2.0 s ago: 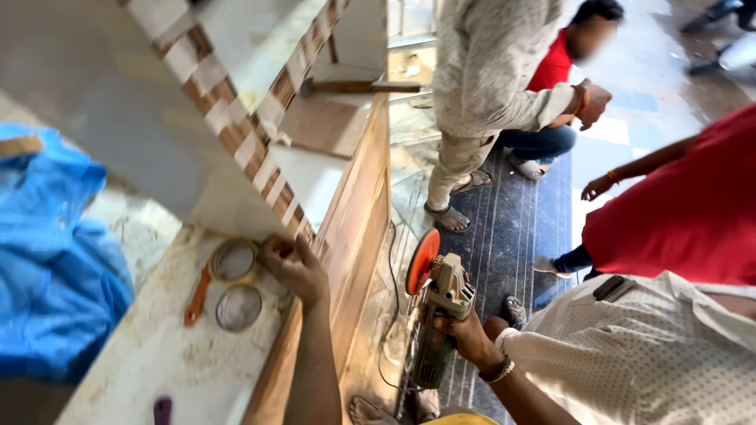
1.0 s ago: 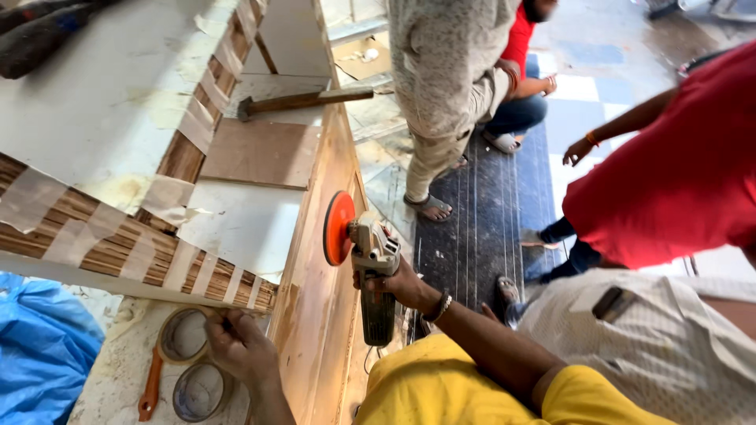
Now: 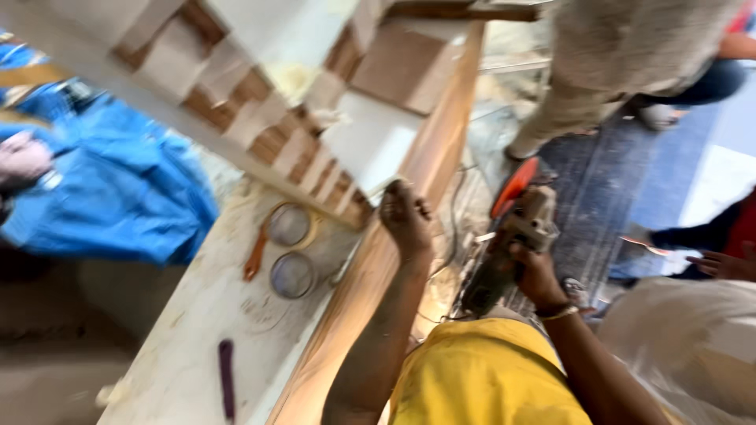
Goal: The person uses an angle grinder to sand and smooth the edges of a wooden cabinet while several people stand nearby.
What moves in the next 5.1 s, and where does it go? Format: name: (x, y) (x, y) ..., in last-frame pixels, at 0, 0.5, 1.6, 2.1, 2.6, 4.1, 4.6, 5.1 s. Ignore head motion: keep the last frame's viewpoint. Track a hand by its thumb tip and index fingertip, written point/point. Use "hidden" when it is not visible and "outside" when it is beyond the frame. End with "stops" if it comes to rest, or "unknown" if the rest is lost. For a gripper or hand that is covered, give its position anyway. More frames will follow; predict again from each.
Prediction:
left hand: (405, 185)/(411, 189) (436, 205)/(443, 216) (420, 258)/(428, 266) (382, 248)/(362, 253) (374, 218)/(356, 228) (381, 220)/(361, 212) (380, 218)/(375, 214) (371, 225)/(365, 226)
right hand: (510, 250)/(502, 229) (511, 247)/(502, 226) (509, 253)/(501, 232) (526, 252)/(519, 230) (519, 253)/(513, 232) (515, 257)/(508, 236) (516, 251)/(507, 229) (517, 247)/(509, 227)

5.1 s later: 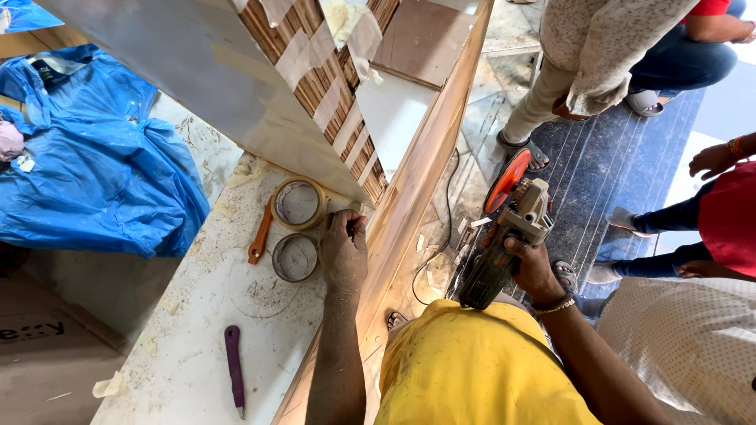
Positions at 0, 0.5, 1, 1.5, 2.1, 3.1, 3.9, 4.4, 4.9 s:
angle grinder with orange sanding disc: (510, 227) (489, 232) (476, 222) (469, 206) (451, 214) (445, 225) (451, 207) (454, 230) (448, 228)
left hand: (362, 219)/(355, 219) (483, 311)/(453, 266) (479, 294)/(456, 264) (492, 268)/(458, 225) (471, 279)/(448, 243) (466, 287)/(435, 245) (472, 267)/(446, 231) (474, 290)/(450, 253) (469, 284)/(441, 250)
right hand: (507, 244)/(499, 223) (487, 257)/(472, 229) (476, 237)/(460, 218) (459, 236)/(458, 209) (445, 252)/(441, 224) (434, 261)/(435, 236) (441, 244)/(440, 218) (450, 267)/(443, 235) (443, 262)/(437, 227)

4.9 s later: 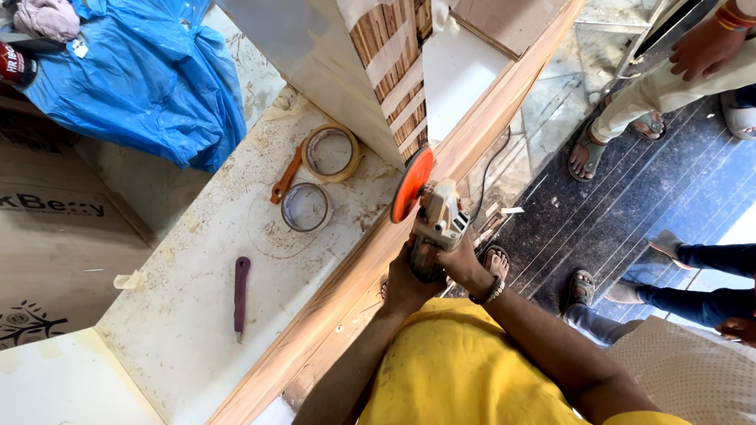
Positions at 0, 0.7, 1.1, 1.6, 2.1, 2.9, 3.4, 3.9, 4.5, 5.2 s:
angle grinder with orange sanding disc: (435, 216) (439, 214) (440, 209) (442, 201) (441, 205) (445, 196) (446, 189) (440, 219) (436, 208) (437, 212)
left hand: (446, 276)/(426, 236) (449, 274)/(428, 233) (448, 272)/(429, 235) (449, 265)/(430, 226) (450, 268)/(430, 226) (452, 260)/(432, 217) (452, 254)/(432, 212) (448, 278)/(427, 237) (447, 269)/(428, 232) (448, 272)/(428, 232)
right hand: (422, 250)/(424, 213) (427, 248)/(428, 217) (426, 245)/(425, 216) (429, 240)/(428, 211) (428, 240)/(426, 210) (433, 231)/(433, 202) (433, 226)/(431, 199) (430, 251)/(427, 227) (427, 242)/(425, 214) (426, 246)/(426, 215)

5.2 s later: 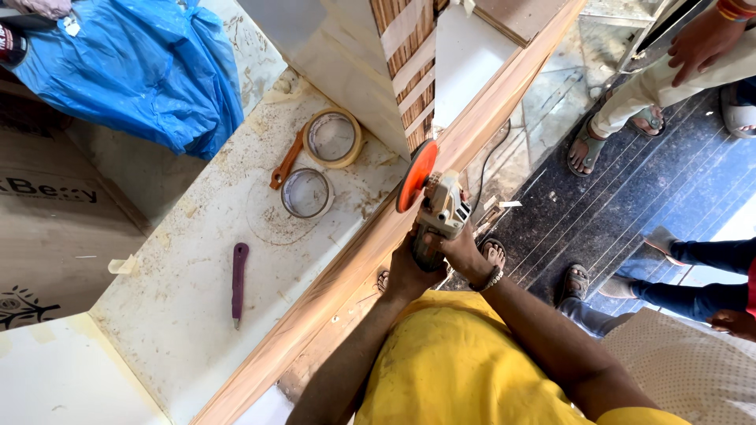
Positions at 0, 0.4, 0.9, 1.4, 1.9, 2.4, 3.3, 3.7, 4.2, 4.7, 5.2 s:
angle grinder with orange sanding disc: (436, 207) (439, 194) (444, 198) (445, 194) (441, 198) (443, 198) (444, 197) (444, 200) (453, 203) (449, 200) (461, 204)
right hand: (425, 240)/(425, 210) (427, 231)/(426, 203) (425, 232)/(431, 202) (426, 226)/(431, 200) (424, 227)/(428, 204) (425, 227)/(428, 205) (427, 229)/(429, 206) (433, 221)/(428, 209) (439, 226)/(437, 206) (437, 221)/(433, 209) (446, 229)/(443, 212)

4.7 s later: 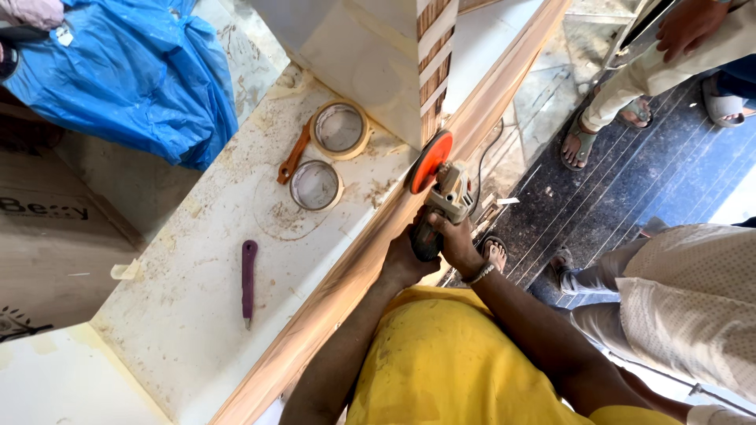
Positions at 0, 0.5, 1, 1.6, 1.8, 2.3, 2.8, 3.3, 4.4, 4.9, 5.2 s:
angle grinder with orange sanding disc: (443, 195) (454, 199) (456, 200) (459, 199) (449, 189) (433, 201) (425, 199) (426, 194) (436, 202) (429, 203) (440, 214)
left hand: (438, 263)/(420, 233) (446, 267)/(430, 231) (449, 269)/(432, 232) (451, 267)/(435, 232) (443, 259)/(427, 222) (436, 269)/(417, 219) (433, 269)/(408, 219) (433, 262)/(411, 217) (440, 271)/(418, 216) (436, 272)/(416, 222) (443, 281)/(423, 232)
right hand: (431, 216)/(426, 204) (439, 224)/(436, 207) (444, 226)/(441, 208) (444, 227)/(440, 207) (433, 221)/(429, 197) (414, 234)/(419, 203) (409, 238)/(410, 207) (412, 233)/(411, 201) (420, 238)/(422, 210) (414, 241)/(417, 207) (422, 251)/(425, 221)

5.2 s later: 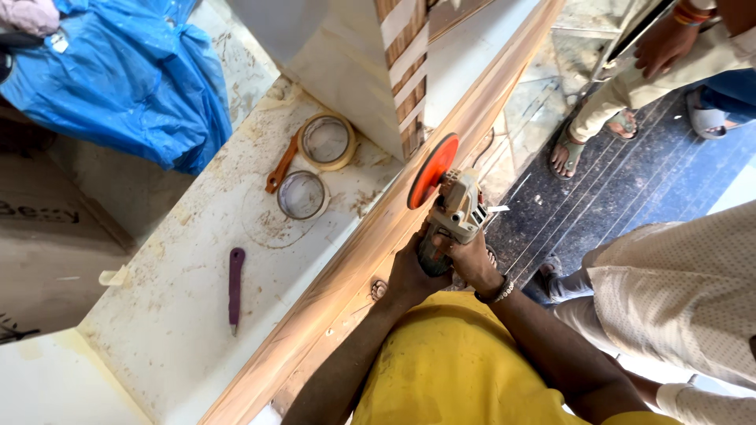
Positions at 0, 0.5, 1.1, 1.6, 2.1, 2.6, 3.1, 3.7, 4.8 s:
angle grinder with orange sanding disc: (451, 207) (479, 220) (494, 214) (493, 212) (496, 208) (509, 207) (467, 229) (474, 209) (481, 212)
left hand: (453, 273)/(433, 225) (448, 260)/(429, 229) (406, 153)/(360, 143) (377, 153)/(346, 152) (386, 174)/(313, 156) (381, 198)/(361, 192) (457, 302)/(446, 261) (458, 285)/(443, 255) (475, 287)/(450, 249)
right hand: (434, 242)/(436, 213) (462, 245)/(462, 216) (483, 237)/(480, 208) (486, 237)/(481, 210) (488, 233)/(483, 208) (493, 233)/(492, 205) (452, 257)/(453, 228) (469, 221)/(461, 212) (475, 223)/(471, 210)

